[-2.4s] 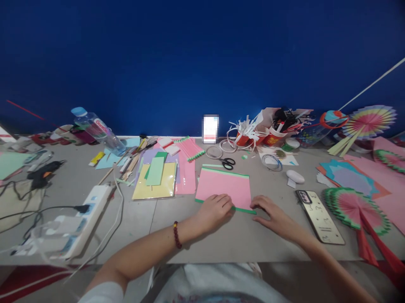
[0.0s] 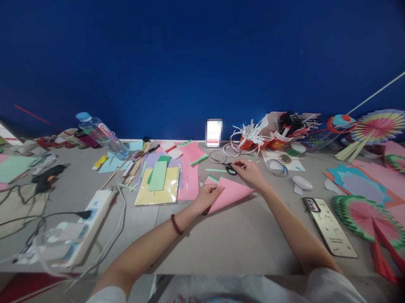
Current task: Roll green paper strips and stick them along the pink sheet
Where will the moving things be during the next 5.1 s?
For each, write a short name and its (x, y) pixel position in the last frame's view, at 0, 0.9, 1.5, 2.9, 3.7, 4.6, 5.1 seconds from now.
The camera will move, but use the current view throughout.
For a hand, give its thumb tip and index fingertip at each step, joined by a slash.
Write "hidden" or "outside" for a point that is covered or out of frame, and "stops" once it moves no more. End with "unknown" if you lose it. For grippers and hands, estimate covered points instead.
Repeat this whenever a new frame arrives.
black-handled scissors: (230, 168) (248, 170) (243, 177) (240, 182) stops
left hand: (225, 186)/(212, 194) (225, 186)/(224, 186) (219, 183)/(217, 185) (220, 182)/(212, 193) (222, 184)/(215, 194) stops
right hand: (233, 166)/(232, 167) (249, 174)/(248, 172) (245, 179)/(244, 182) (239, 184)/(238, 185) stops

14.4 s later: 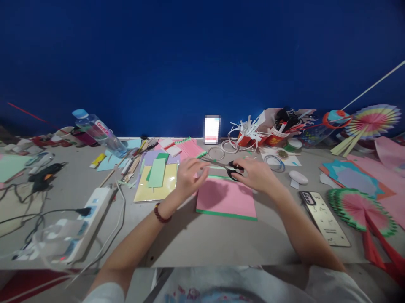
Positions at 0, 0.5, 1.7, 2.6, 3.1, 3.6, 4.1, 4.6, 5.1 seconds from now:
pink paper sheet with green borders: (227, 198) (227, 198) (227, 198) (227, 198) (227, 198) (227, 198) (227, 198) (228, 200) (237, 203)
black-handled scissors: (230, 169) (220, 175) (218, 181) (219, 181) (219, 182) (219, 181) (219, 182) (219, 183) (224, 188)
left hand: (208, 170)/(210, 167) (207, 168)/(207, 169) (210, 175)/(208, 172) (211, 177)/(210, 175) (210, 180)/(212, 181) (210, 180)/(211, 181) (210, 181)/(212, 181) (214, 188)/(212, 186) (223, 202)/(222, 201)
right hand: (233, 173)/(233, 168) (227, 178)/(228, 172) (211, 177)/(211, 181) (235, 152)/(235, 153) (249, 140)/(248, 140) (248, 138)/(248, 138) (251, 137)/(252, 136) (246, 150)/(245, 147) (230, 169)/(229, 169)

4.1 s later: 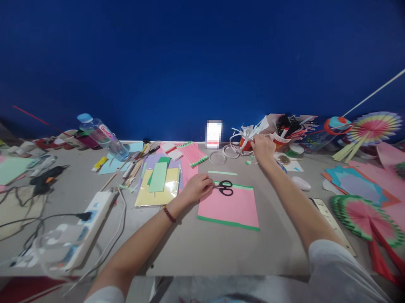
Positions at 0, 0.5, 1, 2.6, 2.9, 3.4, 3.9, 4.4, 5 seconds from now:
pink paper sheet with green borders: (228, 206) (231, 206) (240, 209) (232, 201) stops
black-handled scissors: (222, 188) (222, 189) (228, 195) (225, 184) stops
light green paper strip: (223, 173) (223, 173) (221, 173) (206, 178) (213, 184) (210, 187) (208, 178) (220, 167) (213, 173)
thin white tape roll: (218, 158) (218, 158) (218, 158) (218, 158) (218, 158) (218, 158) (218, 160) (223, 166) (217, 172)
left hand: (212, 185)/(214, 186) (216, 192)/(213, 191) (226, 207)/(224, 206) (215, 180)/(212, 180) (211, 176)/(211, 177) (208, 174)/(206, 178) (208, 176)/(206, 183) (220, 168)/(220, 173) (211, 169)/(213, 174)
right hand: (253, 142)/(254, 141) (248, 154)/(247, 152) (232, 173)/(231, 174) (219, 189)/(217, 187) unknown

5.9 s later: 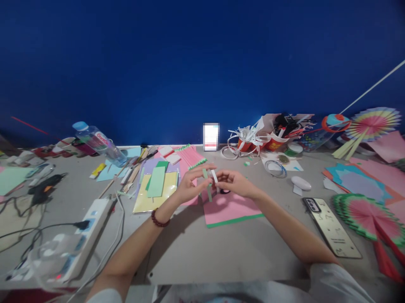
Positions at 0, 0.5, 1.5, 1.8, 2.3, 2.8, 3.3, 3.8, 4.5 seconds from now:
light green paper strip: (208, 185) (208, 184) (216, 199) (206, 178) (200, 172) (201, 176) (207, 180) (209, 184) (197, 169)
thin white tape roll: (215, 178) (223, 178) (223, 182) (219, 180) (216, 172) (215, 172) (217, 176) (218, 179) (226, 178)
left hand: (211, 180)/(213, 184) (211, 174)/(214, 176) (221, 189)/(221, 194) (210, 171)/(211, 178) (203, 169)/(201, 175) (203, 169)/(203, 174) (209, 175)/(211, 180) (212, 177)/(214, 183) (201, 166)/(198, 168)
right hand: (215, 184)/(211, 180) (224, 166)/(212, 168) (223, 174)/(223, 160) (213, 184)/(212, 172) (216, 177)/(214, 177) (215, 177)/(213, 176) (214, 180)/(210, 170) (213, 179)/(212, 175) (222, 166)/(223, 169)

